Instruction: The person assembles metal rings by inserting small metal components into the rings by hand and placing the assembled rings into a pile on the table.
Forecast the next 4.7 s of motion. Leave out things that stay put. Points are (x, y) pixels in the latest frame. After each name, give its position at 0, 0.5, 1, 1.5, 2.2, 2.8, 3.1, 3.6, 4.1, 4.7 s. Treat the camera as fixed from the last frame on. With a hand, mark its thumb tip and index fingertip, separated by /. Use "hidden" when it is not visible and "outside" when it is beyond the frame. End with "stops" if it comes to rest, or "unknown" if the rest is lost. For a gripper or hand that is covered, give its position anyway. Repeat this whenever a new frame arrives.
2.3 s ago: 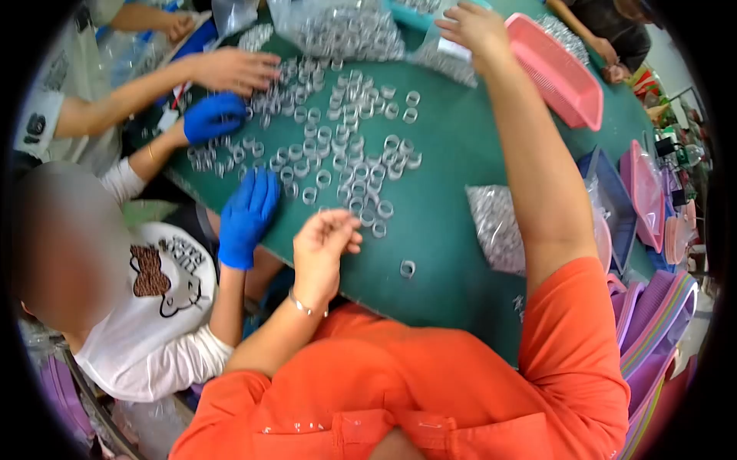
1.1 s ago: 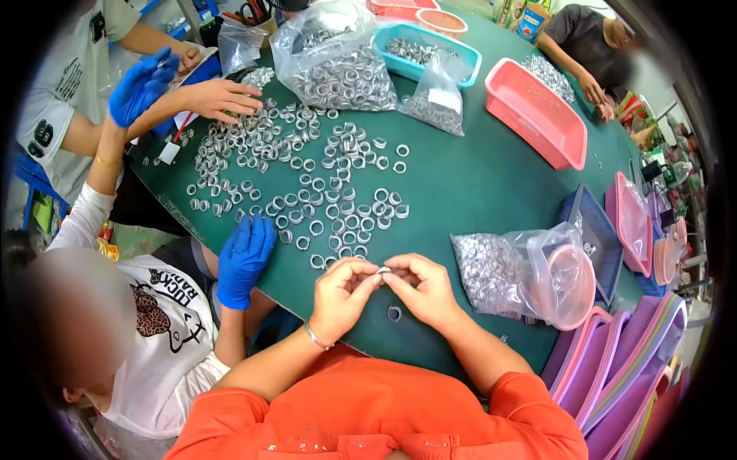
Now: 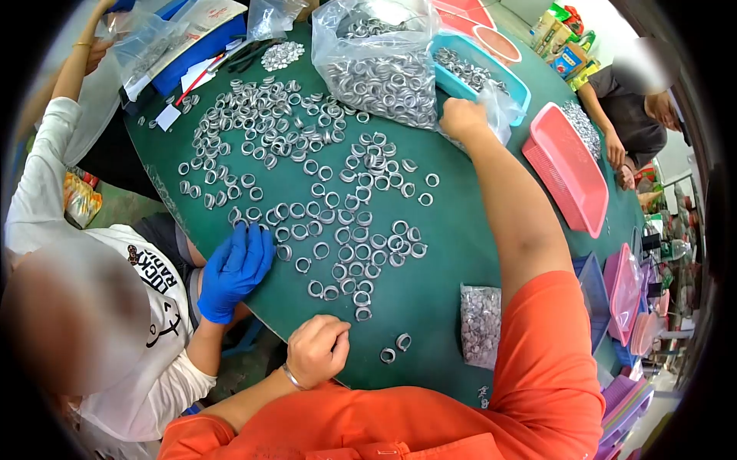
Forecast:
silver metal ring: hidden (446, 92) (488, 52) hidden hidden hidden hidden hidden hidden hidden
silver metal ring: (363, 314) (363, 314) (363, 314) (363, 314) (352, 322) (354, 332) (360, 351) stops
silver metal ring: (363, 299) (363, 299) (363, 299) (363, 299) (363, 299) (381, 321) (400, 329) (367, 342) (356, 344) (356, 344)
silver metal ring: hidden hidden hidden hidden (364, 286) (364, 286) (364, 286) (364, 286) (379, 310) (386, 337)
silver metal ring: hidden hidden hidden hidden (346, 285) (346, 285) (346, 285) (346, 285) (347, 282) (359, 319)
left hand: (340, 331)/(345, 327) (344, 333)/(349, 328) (344, 336)/(348, 331) (343, 333)/(347, 330) (349, 323)/(352, 316) (351, 329)/(352, 331) (355, 343)/(360, 336) (365, 350)/(362, 346) (343, 286)/(343, 279) (351, 318)/(357, 307)
right hand: (454, 119)/(449, 118) (451, 92)/(444, 84) (490, 51)/(482, 43) (488, 78)/(483, 88) (379, 318)/(373, 307) (390, 320)/(384, 309) (402, 327)/(392, 317) (382, 347)/(370, 337) (379, 318)/(383, 305) (392, 324)/(384, 319)

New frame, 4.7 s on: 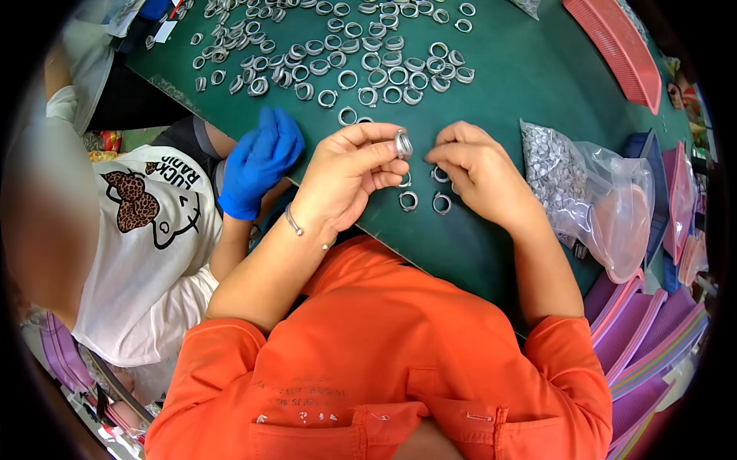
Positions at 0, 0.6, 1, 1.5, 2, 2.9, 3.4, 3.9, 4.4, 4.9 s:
silver metal ring: (403, 144) (395, 145) (413, 168) (401, 185) stops
silver metal ring: hidden (433, 134) (461, 147) (422, 174) stops
silver metal ring: hidden (365, 126) (365, 126) (369, 129) (383, 142) (390, 169) stops
silver metal ring: (391, 94) (391, 94) (391, 94) (392, 95) (408, 133) (404, 164) stops
silver metal ring: hidden hidden hidden hidden (354, 115) (376, 137) (395, 148) stops
silver metal ring: hidden hidden hidden hidden hidden (413, 126) (415, 153) stops
silver metal ring: hidden hidden hidden hidden hidden hidden hidden (403, 111) (402, 127) (402, 127)
silver metal ring: hidden hidden hidden hidden hidden hidden (421, 77) (454, 124) (440, 158) (470, 169)
left hand: (393, 141)/(399, 129) (385, 145)/(392, 146) (400, 163)/(403, 156) (362, 137)/(359, 119) (378, 141)/(380, 140) (369, 135)/(372, 124) (379, 95)/(379, 82) (386, 101)/(395, 99) (388, 116)/(390, 103) (372, 125)/(371, 113)
right hand: (446, 157)/(436, 150) (445, 130)/(438, 120) (465, 146)/(451, 137) (412, 101)/(403, 92) (409, 133)/(403, 126) (417, 125)/(403, 117) (427, 88)/(427, 81) (458, 107)/(451, 109) (453, 158)/(444, 144) (473, 182)/(477, 163)

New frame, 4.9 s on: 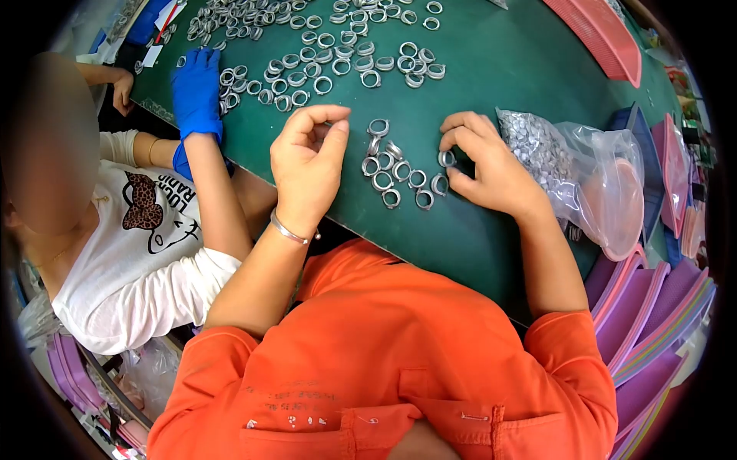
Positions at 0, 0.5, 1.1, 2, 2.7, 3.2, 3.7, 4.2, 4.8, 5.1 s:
silver metal ring: (417, 178) (402, 172) hidden hidden hidden hidden hidden hidden hidden hidden
silver metal ring: (379, 128) (379, 128) (379, 128) (379, 128) (368, 115) (373, 125) hidden hidden hidden hidden
silver metal ring: (371, 78) (371, 78) (371, 78) (371, 78) (379, 81) (404, 116) hidden hidden hidden hidden
silver metal ring: hidden hidden hidden hidden hidden (370, 61) (370, 61) (396, 77) hidden hidden
silver metal ring: hidden hidden hidden hidden hidden hidden hidden hidden (418, 65) (439, 85)
left hand: (347, 122)/(345, 112) (322, 158)/(324, 151) (362, 175)/(363, 156) (366, 145)/(365, 122) (351, 119)/(356, 113) (359, 128)/(360, 120) (372, 97)/(375, 88) (383, 81)/(387, 73) (400, 123)/(404, 115) (406, 74)/(410, 62)
right hand: (451, 170)/(453, 150) (416, 192)/(418, 178) (396, 206)/(401, 187) (396, 170)/(400, 164) (392, 82)/(389, 75) (399, 112)/(396, 109) (423, 90)/(424, 85) (434, 93)/(428, 72) (425, 76)/(427, 62) (440, 86)/(439, 72)

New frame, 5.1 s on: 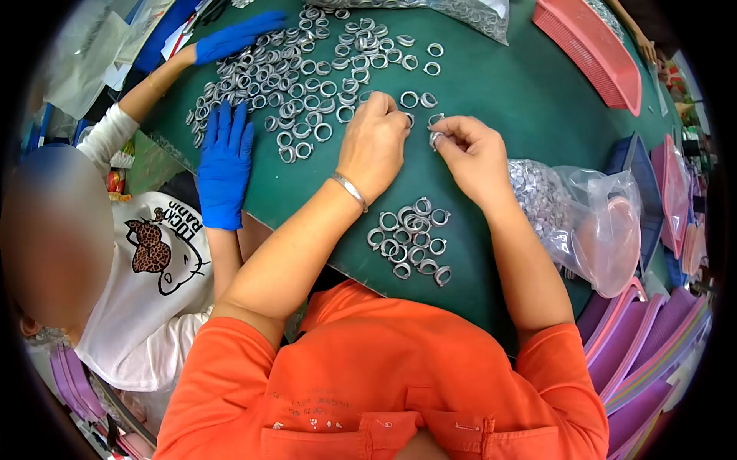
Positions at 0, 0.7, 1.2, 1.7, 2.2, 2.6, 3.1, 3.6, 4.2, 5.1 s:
silver metal ring: hidden (388, 108) (409, 136) hidden hidden hidden hidden hidden hidden hidden
silver metal ring: (436, 120) (436, 121) (433, 138) hidden hidden hidden hidden hidden hidden hidden
silver metal ring: (409, 100) (409, 100) (409, 100) (409, 100) (413, 121) (397, 195) hidden hidden hidden hidden
silver metal ring: (428, 100) (428, 100) (428, 100) (429, 99) (446, 113) hidden hidden hidden hidden hidden
silver metal ring: hidden hidden (433, 68) (433, 68) (433, 68) (433, 68) (440, 75) (433, 109) hidden hidden
silver metal ring: hidden hidden hidden hidden hidden hidden hidden (407, 100) (424, 168) hidden
left hand: (404, 130)/(407, 118) (395, 152)/(394, 146) (394, 130)/(401, 123) (402, 130)/(406, 113) (408, 116)/(413, 112) (387, 183)/(401, 175) (412, 61)/(414, 50) (396, 94)/(399, 89) (374, 92)/(372, 86) (379, 65)/(377, 51)
right hand: (438, 142)/(436, 127) (449, 139)/(444, 131) (445, 140)/(435, 132) (433, 115)/(440, 110) (448, 111)/(436, 102) (441, 120)/(431, 114) (442, 78)/(440, 71) (438, 108)/(430, 100) (426, 94)/(423, 87) (442, 55)/(434, 46)

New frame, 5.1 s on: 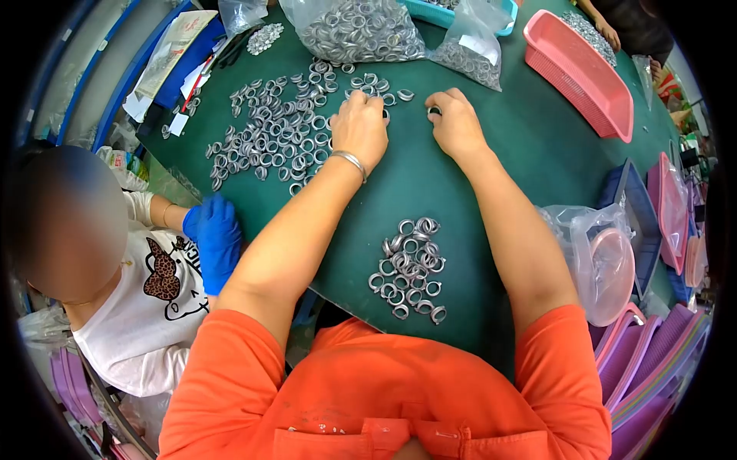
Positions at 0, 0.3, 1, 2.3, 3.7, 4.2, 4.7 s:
silver metal ring: (434, 112) (426, 142) (430, 186) hidden hidden hidden hidden
silver metal ring: (385, 116) (395, 123) (410, 188) hidden hidden hidden hidden
silver metal ring: hidden hidden hidden hidden (355, 177) (388, 212) hidden
silver metal ring: hidden hidden hidden hidden (376, 160) (415, 195) hidden
left hand: (380, 120)/(378, 107) (392, 124)/(391, 114) (404, 187)/(409, 176) (349, 193)/(346, 184) (353, 174)/(350, 168) (382, 209)/(383, 201) (310, 209)/(303, 197)
right hand: (437, 108)/(429, 100) (426, 140)/(424, 136) (435, 182)/(423, 174) (385, 191)/(375, 187) (377, 169)/(383, 158) (420, 194)/(411, 186) (331, 192)/(322, 185)

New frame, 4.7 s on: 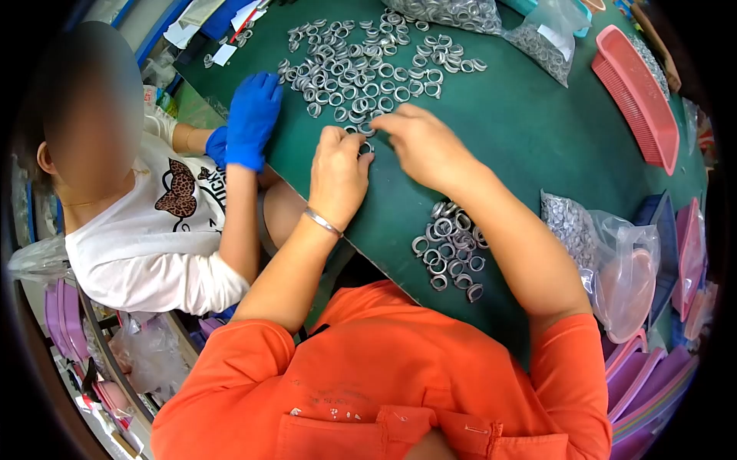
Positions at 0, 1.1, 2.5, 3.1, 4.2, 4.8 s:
left hand: (365, 155)/(361, 140) (410, 159)/(398, 136) (347, 161)/(351, 150) (366, 163)/(369, 162) (408, 195)/(413, 190) (392, 132)/(384, 123)
right hand: (393, 141)/(384, 131) (452, 156)/(449, 150) (377, 138)/(362, 132) (387, 152)/(387, 147) (451, 181)/(441, 179) (419, 112)/(419, 98)

